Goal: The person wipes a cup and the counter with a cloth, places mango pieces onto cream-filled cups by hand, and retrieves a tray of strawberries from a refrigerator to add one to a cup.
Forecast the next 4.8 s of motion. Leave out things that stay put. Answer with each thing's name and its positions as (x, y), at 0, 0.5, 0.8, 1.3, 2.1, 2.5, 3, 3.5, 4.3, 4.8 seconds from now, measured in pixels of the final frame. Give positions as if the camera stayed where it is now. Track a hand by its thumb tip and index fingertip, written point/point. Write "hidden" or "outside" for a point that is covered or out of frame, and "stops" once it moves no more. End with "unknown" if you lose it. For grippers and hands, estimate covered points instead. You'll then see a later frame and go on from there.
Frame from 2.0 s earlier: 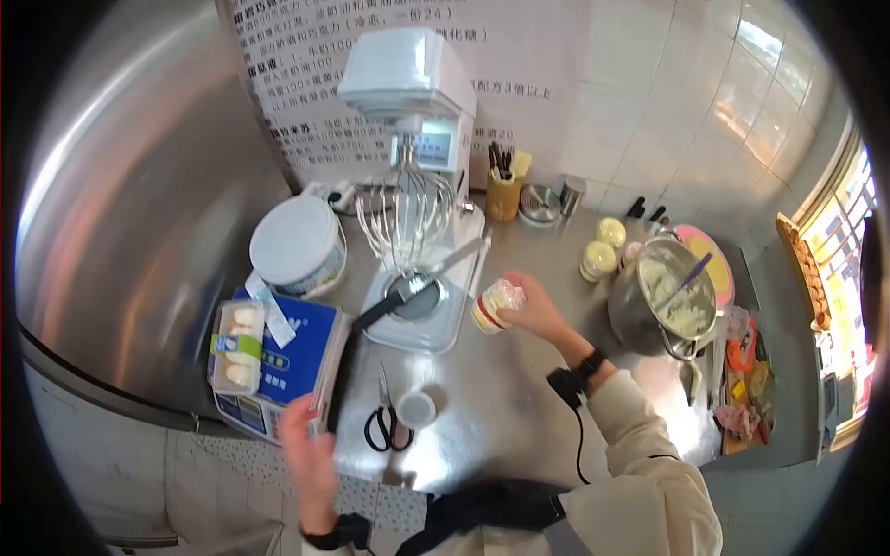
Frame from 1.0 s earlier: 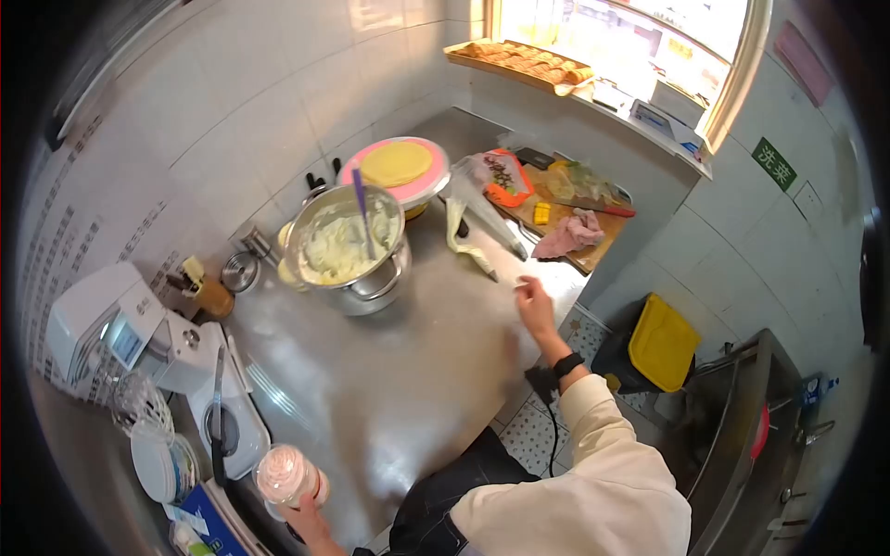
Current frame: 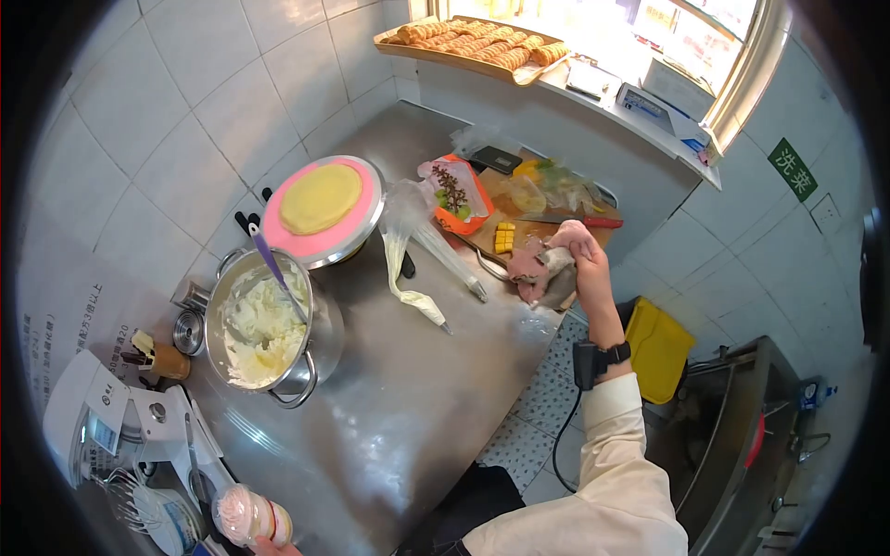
pink cream dessert cup: (265, 522) (264, 504) (245, 488) (225, 538) (228, 521) (237, 539) (228, 538) outside (242, 542) (237, 538)
pink cleaning cloth: (559, 260) (522, 342) (229, 477) (236, 554) (222, 522) (254, 543) (212, 519) outside (279, 546) outside
right hand: (571, 240)/(569, 233) (527, 341)/(509, 329) (299, 553)/(248, 478) outside/(205, 538) (237, 554)/(210, 513) (217, 535)/(203, 536) (228, 549)/(199, 520) (226, 533)/(219, 534) (225, 528)/(221, 528) (227, 519)/(213, 530)

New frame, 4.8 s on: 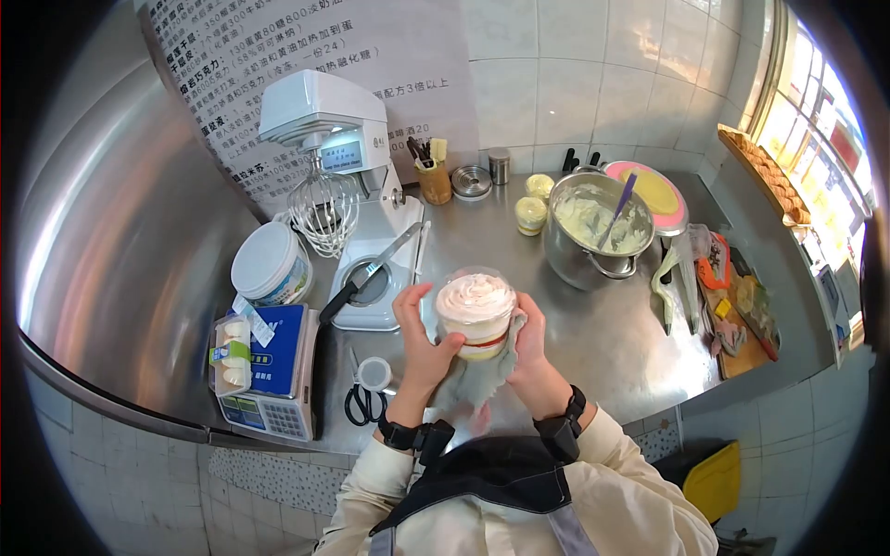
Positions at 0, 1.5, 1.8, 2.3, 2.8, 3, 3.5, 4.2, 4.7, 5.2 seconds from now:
pink cream dessert cup: (476, 313) (465, 355) (526, 369) (513, 352) (432, 365) (424, 365) stops
pink cleaning cloth: (484, 382) (503, 370) (565, 392) (540, 368) (518, 342) (489, 325) (554, 377) (623, 389) (622, 351) (571, 372)
yellow cream dessert cup: (530, 215) (530, 215) (530, 215) (530, 215) (530, 215) (530, 215) (530, 215) (530, 210) (506, 220) (545, 332)
left hand: (467, 341)/(422, 282) (479, 401)/(456, 327) (527, 406)/(499, 326) (523, 380)/(516, 329) (449, 387)/(423, 360) (442, 382)/(413, 365) (454, 388)/(453, 377) (541, 235)/(509, 213) (514, 231)/(496, 224) (566, 359)/(552, 313)
right hand: (508, 289)/(474, 286) (497, 313)/(467, 319) (545, 329)/(526, 332) (556, 331)/(532, 325) (519, 321)/(523, 307) (483, 325)/(484, 303) (557, 393)/(551, 369) (630, 393)/(634, 383) (639, 356)/(637, 347) (574, 360)/(595, 305)

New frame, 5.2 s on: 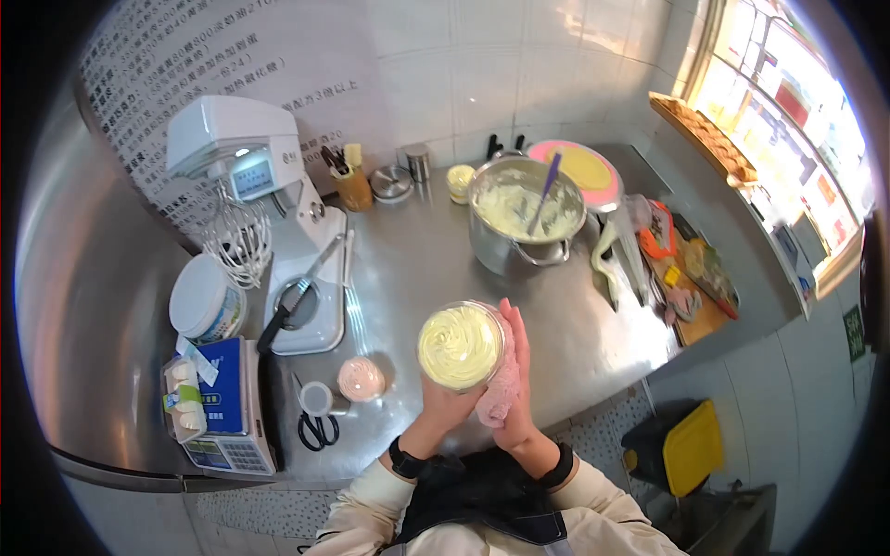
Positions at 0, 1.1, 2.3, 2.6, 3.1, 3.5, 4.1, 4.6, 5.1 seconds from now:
pink cleaning cloth: (501, 382) (684, 461) (683, 440) (681, 442) (617, 479) (606, 476) (603, 473) (651, 448) (650, 412)
yellow cream dessert cup: (462, 346) (696, 494) (682, 468) (677, 465) (651, 455) (643, 453) (633, 454) (637, 463) (635, 463)
left hand: (498, 364)/(475, 318) (668, 520)/(652, 416) (657, 488)/(636, 413) (647, 461)/(629, 417) (597, 443)/(593, 409) (593, 437)/(612, 431) (593, 433)/(572, 425) (628, 483)/(600, 435) (606, 465)/(599, 426)
right hand: (500, 371)/(519, 305) (690, 465)/(689, 424) (689, 421)/(672, 417) (682, 428)/(672, 418) (656, 420)/(646, 414) (649, 417)/(638, 414) (636, 423)/(628, 418) (657, 444)/(652, 420) (645, 414)/(649, 398)

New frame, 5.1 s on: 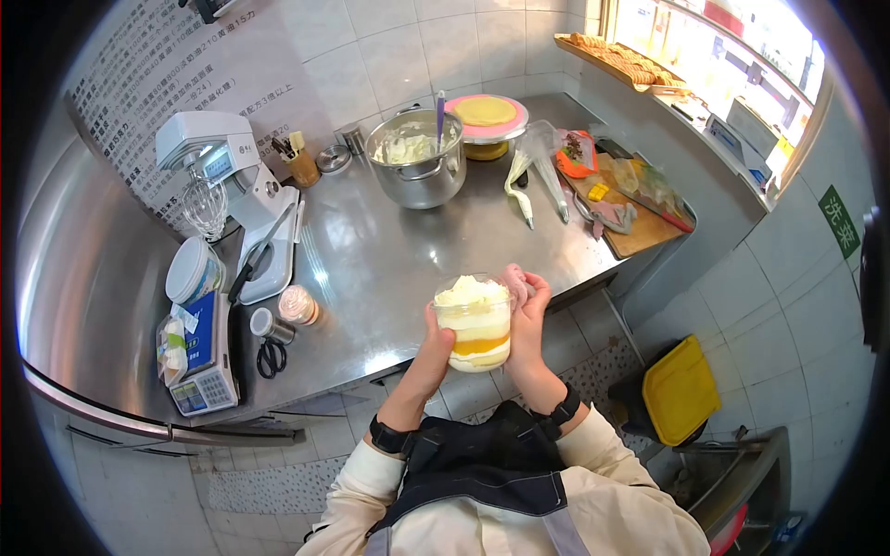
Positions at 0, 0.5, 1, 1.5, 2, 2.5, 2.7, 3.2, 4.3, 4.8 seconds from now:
pink cleaning cloth: (517, 286) (476, 337) (508, 268) (415, 267) (493, 275) (498, 273) (499, 271) (483, 265) (603, 274) (627, 309)
yellow cream dessert cup: (474, 322) (442, 335) (363, 345) (347, 283) (339, 271) stops
yellow cream dessert cup: hidden hidden hidden (384, 145) (384, 145) (384, 145) (385, 142) (335, 135) (549, 271) (570, 305)
left hand: (444, 326)/(459, 302) (460, 370)/(455, 327) (373, 364)/(369, 338) (368, 298)/(343, 282) (309, 240)/(301, 227) (371, 158)/(367, 122) (390, 158)/(375, 123) (343, 139)/(318, 124) (543, 292)/(517, 239) (574, 351)/(577, 298)
right hand: (505, 284)/(516, 273) (478, 336)/(481, 291) (498, 270)/(508, 258) (412, 277)/(410, 256) (492, 290)/(498, 259) (502, 274)/(498, 260) (504, 275)/(498, 258) (483, 268)/(483, 255) (598, 273)/(579, 257) (618, 315)/(602, 307)

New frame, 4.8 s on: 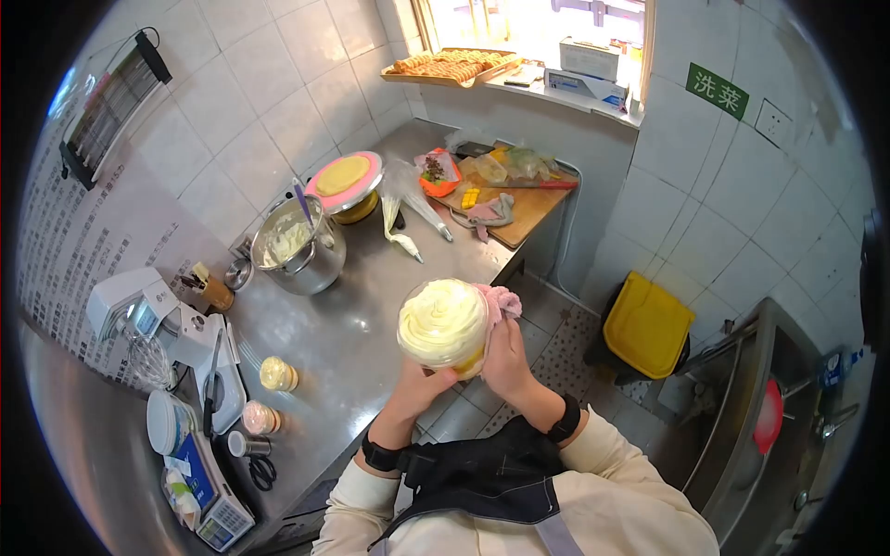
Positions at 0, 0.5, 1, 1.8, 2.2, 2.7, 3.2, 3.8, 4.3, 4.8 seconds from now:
pink cleaning cloth: (499, 306) (548, 309) (531, 299) (468, 377) (443, 357) (453, 338) (479, 339) (501, 317) (496, 323) (491, 297)
yellow cream dessert cup: (444, 328) (472, 317) (470, 319) (459, 315) (472, 315) (484, 307) (442, 320) (457, 321) (453, 338) (464, 326)
left hand: (454, 369)/(451, 318) (459, 353)/(414, 307) (482, 386)/(459, 321) (434, 340)/(463, 319) (430, 344)/(435, 305) (482, 374)/(436, 306) (462, 349)/(429, 306) (448, 348)/(419, 315) (461, 378)/(441, 316) (437, 346)/(421, 327)
right hand: (492, 316)/(474, 316) (524, 318)/(526, 315) (512, 314)/(511, 285) (502, 304)/(501, 278) (469, 324)/(498, 266) (479, 316)/(514, 265) (455, 373)/(484, 293) (482, 340)/(495, 283) (492, 347)/(478, 298) (487, 353)/(503, 286)

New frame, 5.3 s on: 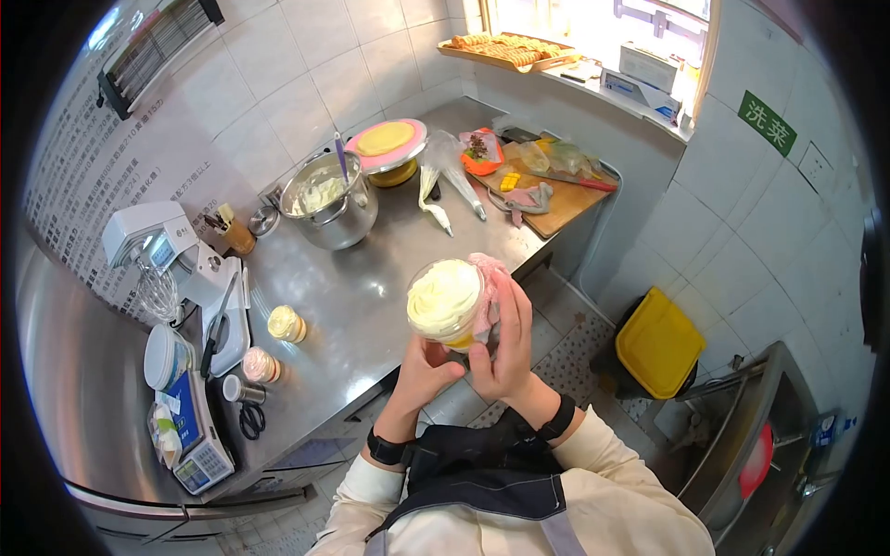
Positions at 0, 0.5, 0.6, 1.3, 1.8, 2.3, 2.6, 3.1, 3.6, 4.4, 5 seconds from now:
pink cleaning cloth: (487, 292) (538, 334) (481, 333) (479, 344) (516, 328) (524, 366) (508, 349) (487, 365) (374, 324) (486, 323) hidden
yellow cream dessert cup: (448, 303) (425, 325) (423, 320) (440, 344) (478, 297) (490, 321) (487, 300) (454, 352) (342, 371) (326, 381) (326, 381)
left hand: (466, 366)/(447, 301) (425, 354)/(438, 300) (439, 360)/(443, 308) (453, 394)/(431, 292) (498, 361)/(441, 284) (462, 349)/(474, 293) (494, 361)/(452, 297) (446, 378)/(431, 317) (354, 379)/(324, 361) (231, 240)/(228, 229) unknown
right hand: (478, 336)/(501, 280) (519, 307)/(524, 263) (497, 311)/(513, 278) (493, 289)/(436, 286) (553, 291)/(517, 254) (531, 279)/(496, 277) (534, 276)/(500, 263) (468, 309)/(438, 321) (370, 321)/(373, 310) (487, 306)/(494, 302) unknown

